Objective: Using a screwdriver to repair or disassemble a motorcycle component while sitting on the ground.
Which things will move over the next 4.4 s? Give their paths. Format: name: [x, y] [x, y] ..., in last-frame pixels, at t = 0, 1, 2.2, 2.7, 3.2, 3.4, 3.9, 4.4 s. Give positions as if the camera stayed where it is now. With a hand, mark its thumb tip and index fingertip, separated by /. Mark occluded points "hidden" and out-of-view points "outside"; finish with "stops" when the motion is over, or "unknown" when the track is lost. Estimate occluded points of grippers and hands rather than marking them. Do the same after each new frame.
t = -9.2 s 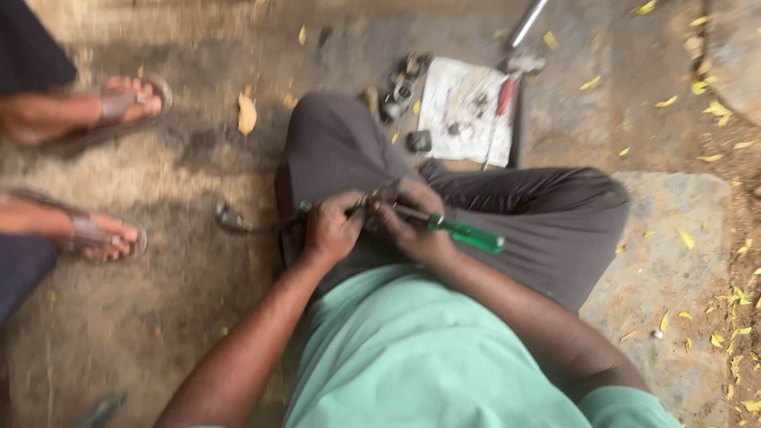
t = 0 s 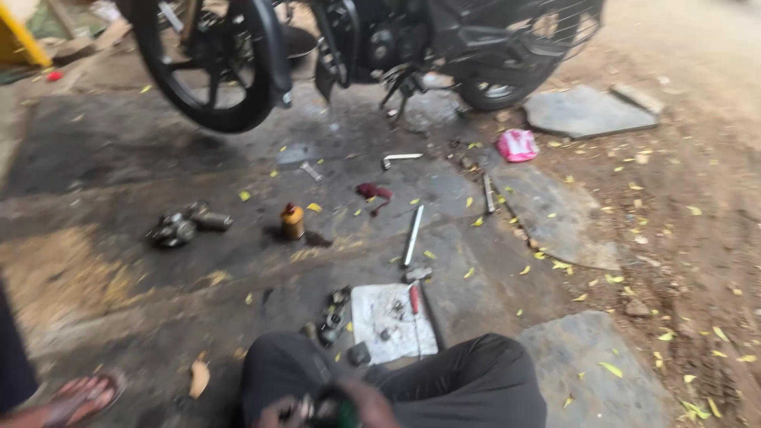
green-handled screwdriver: [345, 413] [382, 369] [326, 391] [335, 407] [365, 384] [375, 384] [309, 400] [352, 364]
small switch assembly with black wire harness: [303, 410] [268, 394] [281, 421] [294, 406] [278, 414] [276, 419] [268, 410] [282, 416]
dirty brown rag: hidden [352, 374] [297, 394] [310, 395] [334, 378] [336, 378] [282, 398] [326, 363]
left hand: [302, 402]/[300, 406] [273, 393]/[280, 392] [297, 418]/[296, 411] [295, 414]/[301, 395] [278, 408]/[281, 405] [276, 409]/[277, 411] [277, 410]/[281, 403] [280, 418]/[283, 413]
right hand: [333, 402]/[331, 387] [362, 374]/[360, 359] [305, 410]/[309, 375] [315, 408]/[319, 385] [345, 397]/[341, 383] [346, 368]/[336, 364] [283, 414]/[291, 391] [324, 362]/[323, 353]

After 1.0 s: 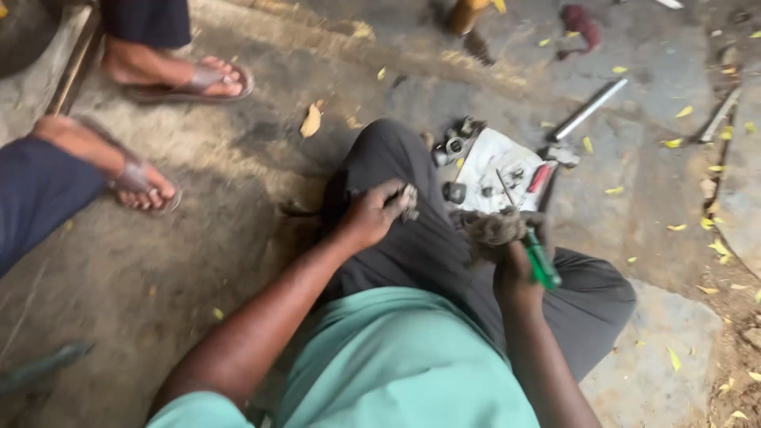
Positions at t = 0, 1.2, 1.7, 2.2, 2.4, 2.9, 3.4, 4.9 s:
green-handled screwdriver: [531, 246] [449, 229] [449, 246] [472, 243] [502, 252] [439, 227] [489, 223] [607, 246]
small switch assembly with black wire harness: [404, 201] [395, 227] [404, 222] [394, 221] [397, 224] [395, 213] [405, 224] [399, 231]
dirty brown rag: [493, 232] [421, 216] [430, 224] [445, 222] [465, 225] [415, 212] [463, 206] [593, 226]
left hand: [410, 203]/[413, 206] [410, 234]/[410, 228] [403, 229]/[414, 218] [398, 216]/[399, 216] [401, 216]/[399, 218] [403, 217]/[408, 214] [403, 225]/[406, 223] [396, 228]/[399, 228]
right hand: [509, 238]/[510, 224] [424, 232]/[441, 207] [432, 236]/[443, 220] [448, 243]/[451, 229] [484, 222]/[471, 213] [413, 224]/[427, 211] [466, 205]/[465, 196] [599, 230]/[615, 230]

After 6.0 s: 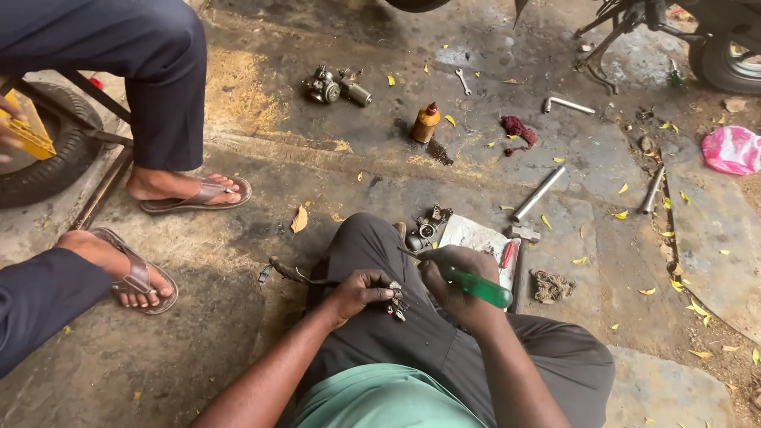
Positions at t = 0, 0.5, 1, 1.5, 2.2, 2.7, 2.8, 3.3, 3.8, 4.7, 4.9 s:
green-handled screwdriver: [461, 278] [450, 278] [461, 283] [480, 290] [580, 318] hidden hidden hidden hidden hidden [460, 346]
small switch assembly with black wire harness: [394, 298] [395, 298] [391, 302] [392, 299] [389, 296] [394, 295] [396, 285] [401, 281] [404, 286] [390, 284] [393, 307]
right hand: [426, 263]/[423, 254] [417, 264]/[416, 256] [421, 250]/[429, 248] [442, 248]/[440, 238] [531, 249]/[526, 238] [409, 283]/[409, 279] [408, 279]/[406, 273] [407, 275]/[403, 270] [411, 280]/[406, 274] [416, 280]/[409, 279] [406, 305]/[405, 296]

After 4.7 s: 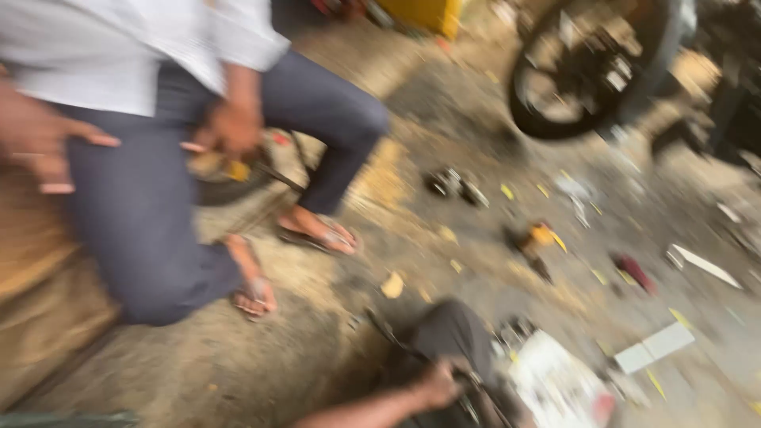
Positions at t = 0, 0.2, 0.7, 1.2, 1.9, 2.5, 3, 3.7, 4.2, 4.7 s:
small switch assembly with black wire harness: [464, 383] [466, 406] [484, 391] stops
left hand: [473, 393]/[472, 389] [470, 407]/[472, 401] [487, 389]/[483, 389] [488, 392]/[483, 391] [479, 391]/[482, 389] [490, 389]/[484, 388] stops
right hand: [491, 392]/[482, 388] [482, 409]/[481, 400] [494, 395]/[495, 393] stops

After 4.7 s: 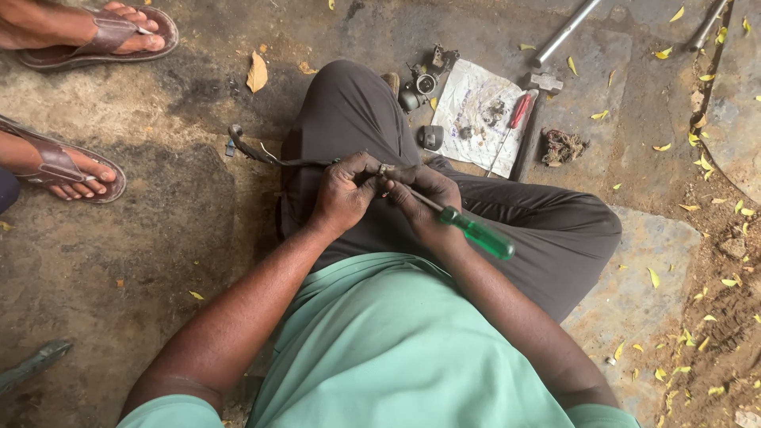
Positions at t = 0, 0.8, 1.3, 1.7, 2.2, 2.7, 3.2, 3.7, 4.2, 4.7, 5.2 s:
green-handled screwdriver: [457, 220] [458, 220] [459, 218] [463, 216] [471, 213] [470, 213] [476, 212] [454, 215] stops
left hand: [391, 177]/[385, 179] [393, 179]/[384, 181] [392, 179]/[384, 180] [393, 179]/[384, 181] [395, 180]/[385, 182] [393, 178]/[394, 174] [388, 171]/[390, 162] [384, 170]/[389, 149] stops
right hand: [392, 184]/[390, 176] [393, 183]/[391, 173] [392, 185]/[391, 175] [393, 185]/[390, 175] [402, 178]/[399, 170] [402, 176]/[404, 163] [415, 172]/[417, 169] [387, 185]/[391, 176] stops

